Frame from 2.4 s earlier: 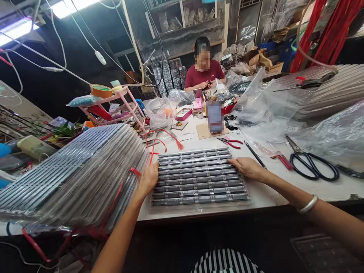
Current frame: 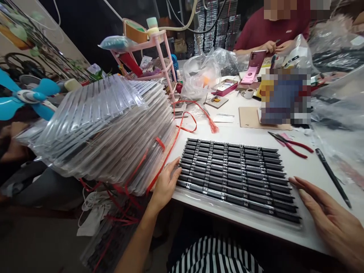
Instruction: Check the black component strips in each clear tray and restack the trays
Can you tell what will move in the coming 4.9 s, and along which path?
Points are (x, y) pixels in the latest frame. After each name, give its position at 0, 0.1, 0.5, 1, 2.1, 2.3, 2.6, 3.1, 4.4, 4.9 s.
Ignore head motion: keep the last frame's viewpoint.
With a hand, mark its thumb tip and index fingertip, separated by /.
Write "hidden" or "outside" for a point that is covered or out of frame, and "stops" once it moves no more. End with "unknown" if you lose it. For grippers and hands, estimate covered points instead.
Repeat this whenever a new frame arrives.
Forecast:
clear tray of black component strips: (234, 177) (233, 178) (231, 175) (236, 177) (232, 171) (232, 173) (235, 184) (240, 171) (239, 170) (241, 172)
left hand: (180, 168)/(180, 157) (182, 161)/(181, 152) (194, 143)/(191, 135) (196, 143)/(195, 138) (185, 167)/(181, 153) (185, 192)/(179, 165) (184, 200)/(178, 173) (189, 184)/(174, 161) (189, 183)/(176, 161) (190, 185)/(178, 164)
right hand: (301, 195)/(294, 180) (300, 195)/(294, 179) (302, 197)/(295, 179) (300, 198)/(294, 179) (304, 197)/(298, 180) (291, 220)/(296, 190) (296, 239)/(304, 209) (304, 215)/(328, 191) (302, 218)/(328, 191) (301, 216)/(316, 190)

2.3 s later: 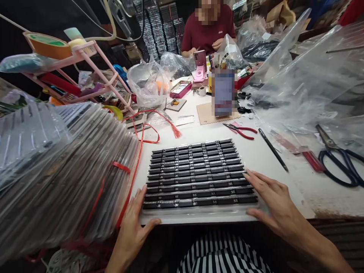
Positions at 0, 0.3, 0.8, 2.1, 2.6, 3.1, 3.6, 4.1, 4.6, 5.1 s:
clear tray of black component strips: (197, 177) (202, 187) (201, 175) (200, 173) (202, 175) (202, 176) (200, 173) (196, 173) (196, 172) (198, 171)
left hand: (157, 215)/(144, 188) (158, 224)/(144, 198) (156, 207)/(135, 186) (157, 205)/(139, 185) (156, 209)/(142, 187) (156, 210)/(137, 192) (155, 209)/(143, 194) (157, 206)/(144, 192) (158, 205)/(141, 186) (155, 202)/(135, 184)
right hand: (249, 206)/(246, 176) (256, 221)/(255, 191) (255, 198)/(263, 171) (254, 201)/(264, 171) (254, 199)/(257, 172) (254, 196)/(259, 173) (252, 198)/(261, 173) (252, 200)/(266, 172) (250, 199)/(263, 169) (250, 197)/(260, 172)

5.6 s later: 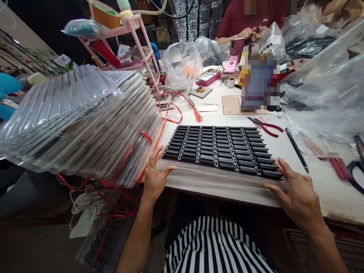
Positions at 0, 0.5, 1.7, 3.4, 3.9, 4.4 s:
clear tray of black component strips: (219, 150) (218, 151) (216, 150) (221, 157) (216, 157) (216, 154)
clear ribbed plastic tray lid: (65, 95) (65, 95) (65, 95) (226, 94) (217, 154) (217, 151)
left hand: (176, 165)/(161, 146) (176, 170)/(166, 151) (222, 179)/(223, 161) (148, 144)/(147, 132) (169, 150)/(169, 143) (175, 145)/(177, 136)
right hand: (267, 181)/(281, 160) (264, 183)/(282, 158) (274, 167)/(270, 156) unknown

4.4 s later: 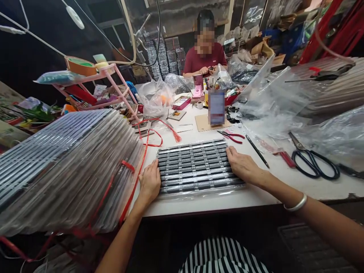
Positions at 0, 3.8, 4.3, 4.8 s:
clear tray of black component strips: hidden (5, 169) (8, 170) (188, 170)
clear ribbed plastic tray lid: hidden (9, 166) (12, 164) (187, 166)
right hand: (237, 159)/(226, 151) (122, 135)/(94, 131) (133, 128)/(124, 122) (230, 149)/(231, 161)

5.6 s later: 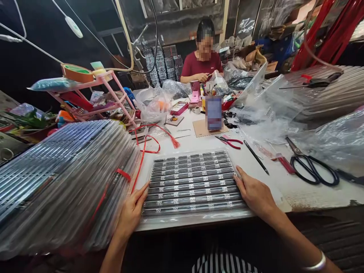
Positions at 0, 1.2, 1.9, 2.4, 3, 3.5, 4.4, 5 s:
clear tray of black component strips: (192, 184) (197, 183) (197, 183) (201, 183) (200, 181) (201, 181) (191, 190) (203, 183)
clear ribbed plastic tray lid: (192, 181) (212, 152) (253, 112) (256, 132) (240, 118) (225, 109) (206, 169) (200, 181)
left hand: (147, 191)/(149, 181) (137, 173)/(142, 169) (155, 158)/(156, 155) (160, 210)/(156, 191) (186, 221)/(173, 188) (184, 216)/(177, 187) outside/(233, 253) (154, 188)/(153, 174)
right hand: (236, 175)/(236, 165) (256, 161)/(252, 152) (279, 174)/(270, 165) (278, 176)/(271, 160) (280, 173)/(270, 165) (276, 172)/(270, 165) (244, 174)/(244, 161) (240, 170)/(240, 161)

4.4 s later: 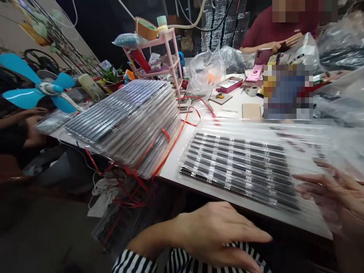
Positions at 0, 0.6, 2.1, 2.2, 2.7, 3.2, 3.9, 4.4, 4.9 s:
clear tray of black component strips: (236, 167) (237, 167) (234, 135) (235, 140) (231, 170) (227, 164) (233, 163) (234, 166) (231, 168)
clear ribbed plastic tray lid: (250, 155) (238, 164) (239, 134) (239, 138) (233, 167) (230, 161) (132, 64) (132, 92) (132, 92)
left hand: outside/(272, 238) (192, 152)/(191, 141) unknown
right hand: (317, 176)/(313, 164) (300, 172)/(298, 163) (336, 144)/(325, 147) (319, 134)/(312, 142) (281, 168)/(287, 171) (282, 174)/(277, 160) (291, 180)/(285, 169) (290, 181)/(289, 169) (291, 183)/(291, 173)

